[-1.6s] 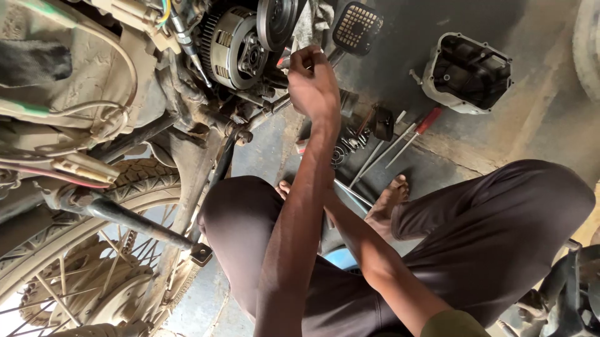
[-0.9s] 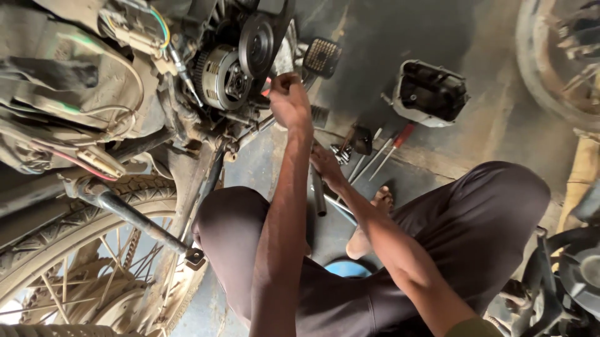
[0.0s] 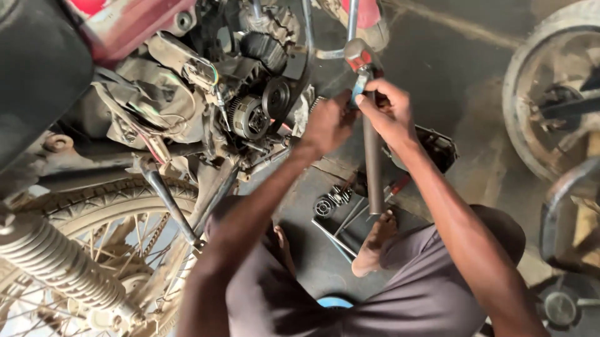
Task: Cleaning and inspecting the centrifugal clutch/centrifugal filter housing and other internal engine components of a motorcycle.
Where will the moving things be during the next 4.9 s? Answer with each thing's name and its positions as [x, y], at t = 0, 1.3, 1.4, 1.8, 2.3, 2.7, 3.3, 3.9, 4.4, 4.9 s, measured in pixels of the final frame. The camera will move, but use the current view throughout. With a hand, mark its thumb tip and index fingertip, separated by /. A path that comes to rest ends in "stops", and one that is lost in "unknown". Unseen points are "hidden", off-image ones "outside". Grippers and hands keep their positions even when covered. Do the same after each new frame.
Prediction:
red-headed hammer with metal handle: [370, 126] [385, 92] [384, 91] [377, 91] [366, 81] [347, 56] [374, 83] [373, 56] [377, 60] [380, 60]
blue-handled metal punch: [358, 90] [302, 62] [302, 63] [304, 67] [302, 66] [303, 71] [305, 71] [309, 76] [305, 72] [306, 72]
left hand: [352, 117]/[354, 101] [300, 72]/[303, 57] [299, 71]/[301, 56] [293, 78]/[304, 58] [295, 73]/[303, 58] [297, 74]/[308, 57] [301, 78]/[305, 65] [295, 87]/[308, 67] [298, 78]/[305, 66] [298, 77]/[305, 67]
right hand: [360, 100]/[364, 93] [371, 71]/[384, 42] [370, 73]/[383, 43] [361, 73]/[373, 43] [349, 65]/[369, 32] [348, 63]/[333, 35] [377, 37]/[387, 50] [355, 56]/[345, 31] [357, 63]/[349, 42] [357, 62]/[345, 39]

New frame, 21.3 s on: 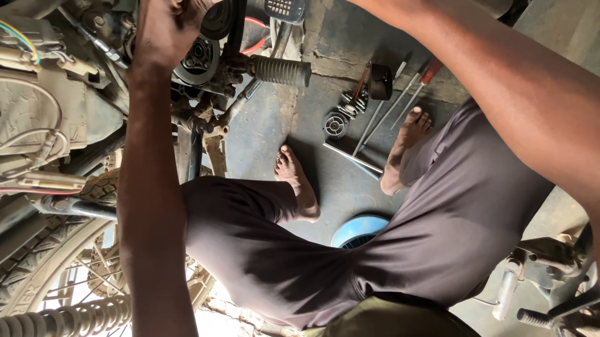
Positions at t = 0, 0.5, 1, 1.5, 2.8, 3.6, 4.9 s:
red-headed hammer with metal handle: hidden hidden outside outside outside [343, 1] outside
left hand: [206, 4]/[204, 13] [194, 9]/[196, 12] [204, 18]/outside [204, 27]/outside [191, 4]/outside outside [191, 29]/[188, 1]

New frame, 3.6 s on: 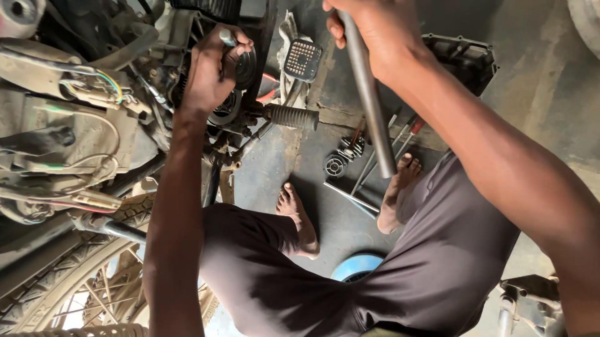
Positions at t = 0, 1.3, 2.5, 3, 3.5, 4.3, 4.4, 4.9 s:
red-headed hammer with metal handle: [364, 75] [261, 54] [264, 30] [266, 23] [283, 21] [277, 30] [276, 34] outside
blue-handled metal punch: [228, 40] hidden [237, 47] [235, 47] [242, 45] [237, 43] [238, 43] [245, 47]
left hand: [234, 52]/[244, 40] [229, 77]/[232, 56] [228, 67]/[236, 44] [233, 56]/[244, 41] [238, 60]/[247, 42] [237, 62]/[235, 39] [237, 75]/[235, 32] [245, 80]/[241, 38]
right hand: outside/[334, 1] [235, 59]/outside [252, 44]/outside [250, 42]/outside [263, 30]/outside [255, 40]/outside [257, 43]/outside [254, 29]/outside

